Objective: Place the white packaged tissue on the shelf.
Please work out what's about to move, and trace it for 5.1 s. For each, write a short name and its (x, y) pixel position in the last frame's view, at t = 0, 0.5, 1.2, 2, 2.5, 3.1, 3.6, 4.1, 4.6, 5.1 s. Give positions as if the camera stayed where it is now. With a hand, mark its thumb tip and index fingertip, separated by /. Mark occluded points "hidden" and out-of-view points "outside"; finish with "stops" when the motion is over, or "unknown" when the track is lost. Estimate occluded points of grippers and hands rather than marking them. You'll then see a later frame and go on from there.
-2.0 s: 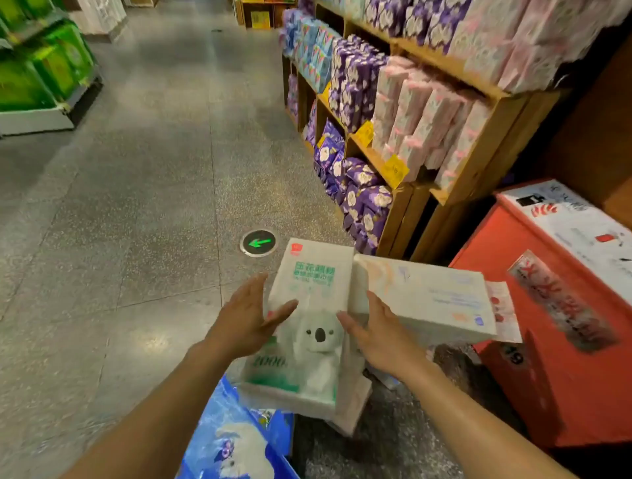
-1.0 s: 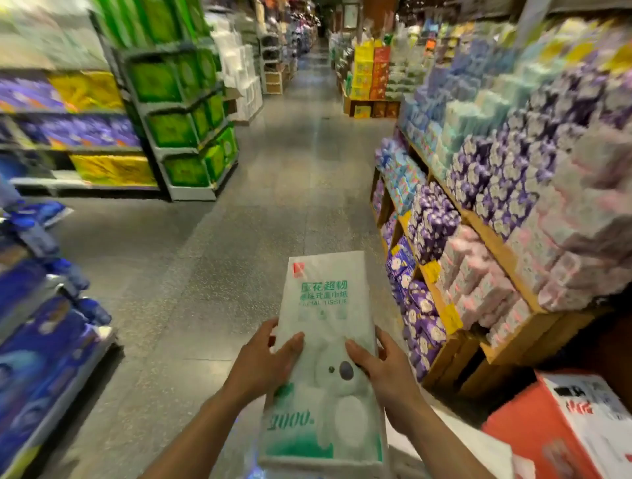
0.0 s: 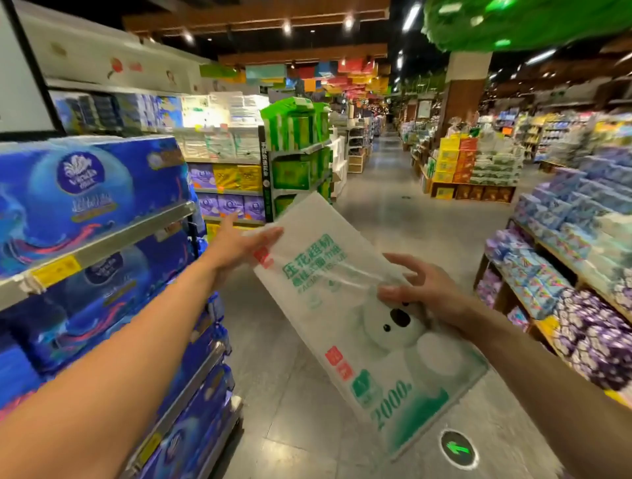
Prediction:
white koala tissue pack: (360, 321) (347, 237) (313, 177) (229, 153) (204, 147) (184, 132) (187, 116) (198, 118) (207, 128) (210, 128)
left hand: (285, 232)/(257, 220) (293, 175)/(292, 175) (272, 144)/(269, 144) (214, 129)/(214, 132) (189, 122)/(187, 126) (168, 116)/(160, 119) (160, 106)/(156, 107) (171, 107)/(168, 108) (180, 118)/(177, 116) (183, 120)/(176, 113)
right hand: (382, 299)/(377, 259) (348, 183)/(342, 168) (320, 132)/(324, 139) (254, 122)/(254, 127) (222, 120)/(223, 123) (196, 114)/(197, 115) (183, 109)/(190, 106) (189, 110)/(197, 109) (196, 117)/(199, 113) (197, 117)/(199, 112)

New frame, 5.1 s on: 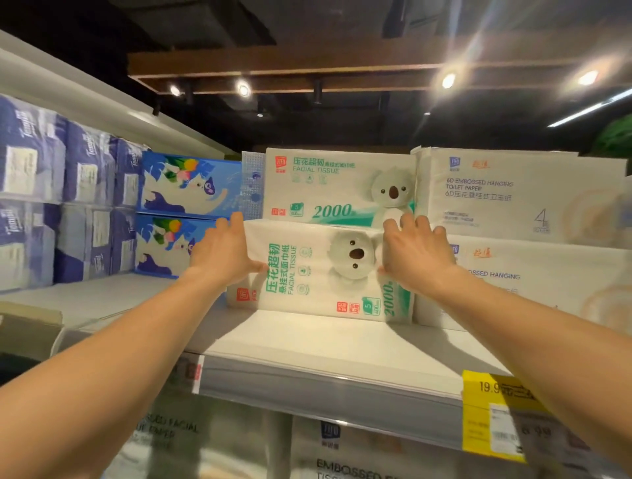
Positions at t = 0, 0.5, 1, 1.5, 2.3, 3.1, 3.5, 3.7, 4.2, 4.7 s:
white koala tissue pack: (318, 272) (328, 260) (328, 260) hidden hidden hidden hidden hidden hidden hidden
left hand: (271, 269)/(238, 226) (360, 301)/(338, 233) unknown
right hand: (378, 265)/(392, 232) (413, 301)/(437, 247) unknown

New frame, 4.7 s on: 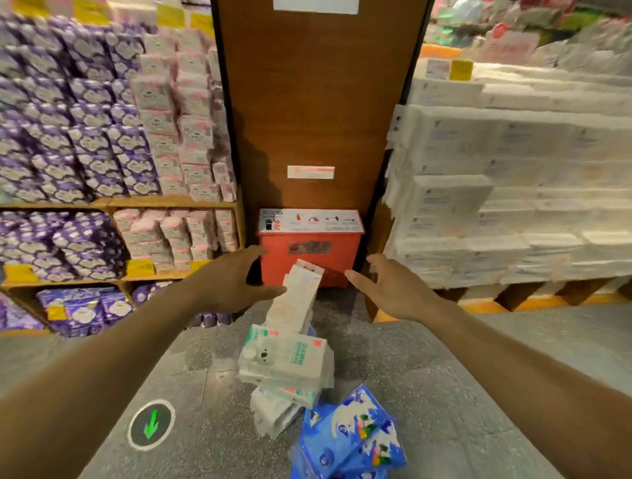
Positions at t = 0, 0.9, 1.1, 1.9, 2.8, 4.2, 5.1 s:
white koala tissue pack: (284, 358) (289, 356) (286, 343) outside hidden hidden hidden
left hand: (286, 290)/(274, 250) (272, 337)/(256, 339) (263, 325)/(249, 331) unknown
right hand: (346, 269)/(363, 255) (307, 344)/(308, 352) (306, 327)/(308, 334) outside unknown

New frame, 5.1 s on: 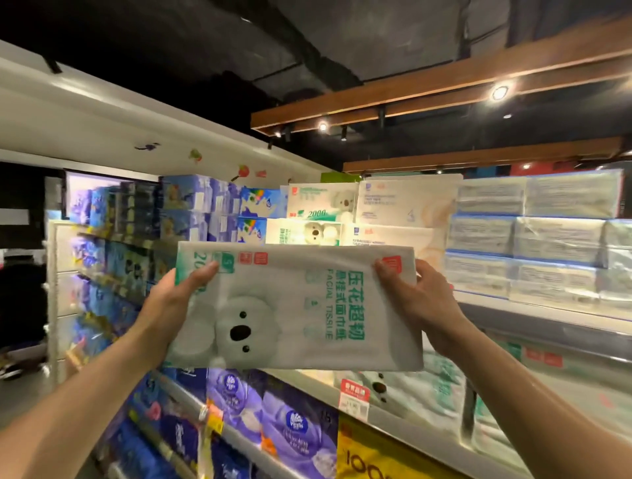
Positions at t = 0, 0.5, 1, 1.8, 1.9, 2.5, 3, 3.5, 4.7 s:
white koala tissue pack: (294, 304) (288, 226) (308, 188) (328, 204) (329, 204) (330, 202) (330, 202) hidden hidden
left hand: (221, 267)/(223, 266) (234, 198)/(237, 203) (254, 176)/(258, 181) (287, 192)/(281, 193) (288, 193)/(280, 190) (291, 194)/(280, 175) (377, 265)/(406, 237) unknown
right hand: (375, 259)/(381, 264) (324, 199)/(335, 208) (316, 168)/(329, 175) (322, 190)/(342, 189) (325, 191)/(351, 182) (326, 204)/(350, 185) (426, 280)/(483, 255) unknown

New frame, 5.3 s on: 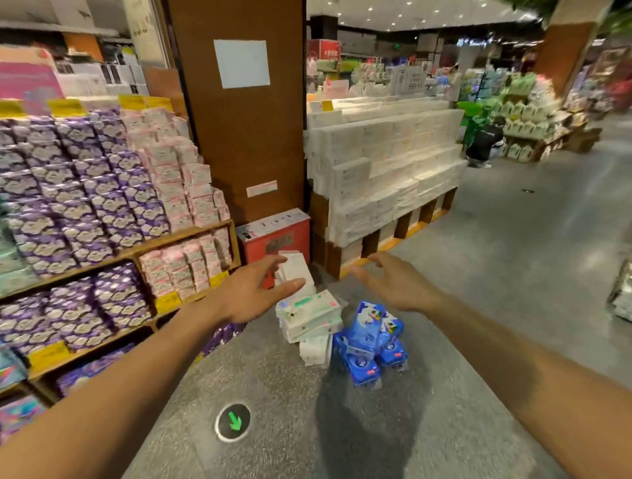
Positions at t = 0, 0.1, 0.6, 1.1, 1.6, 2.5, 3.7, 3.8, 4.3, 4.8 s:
white koala tissue pack: (309, 309) (309, 309) (309, 309) (309, 309) (312, 315) (275, 241) hidden hidden hidden hidden
left hand: (305, 278)/(288, 257) (309, 257)/(294, 242) (298, 219)/(287, 218) (294, 278)/(284, 276) (293, 309)/(285, 319) (246, 232)/(240, 240) unknown
right hand: (350, 264)/(367, 253) (347, 244)/(361, 238) (324, 213)/(334, 219) (317, 260)/(327, 267) (318, 295)/(323, 301) (289, 219)/(288, 220) unknown

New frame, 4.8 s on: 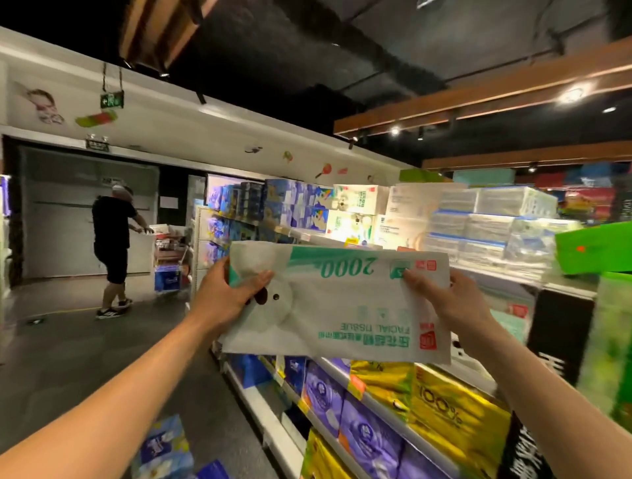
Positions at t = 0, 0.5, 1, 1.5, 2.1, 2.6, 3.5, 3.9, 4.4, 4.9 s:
white koala tissue pack: (336, 301) (332, 237) (332, 215) (340, 220) (341, 226) (327, 221) hidden hidden hidden hidden
left hand: (274, 272)/(251, 260) (299, 222)/(288, 220) (309, 204)/(307, 205) (324, 206)/(322, 210) (329, 217)/(324, 206) (328, 220)/(332, 209) (379, 271)/(429, 269) (486, 394)/(616, 416) unknown
right hand: (407, 273)/(410, 276) (365, 218)/(371, 222) (352, 203)/(360, 205) (354, 214)/(361, 216) (353, 221)/(370, 217) (341, 223)/(360, 215) (405, 286)/(455, 287) (543, 439)/outside unknown

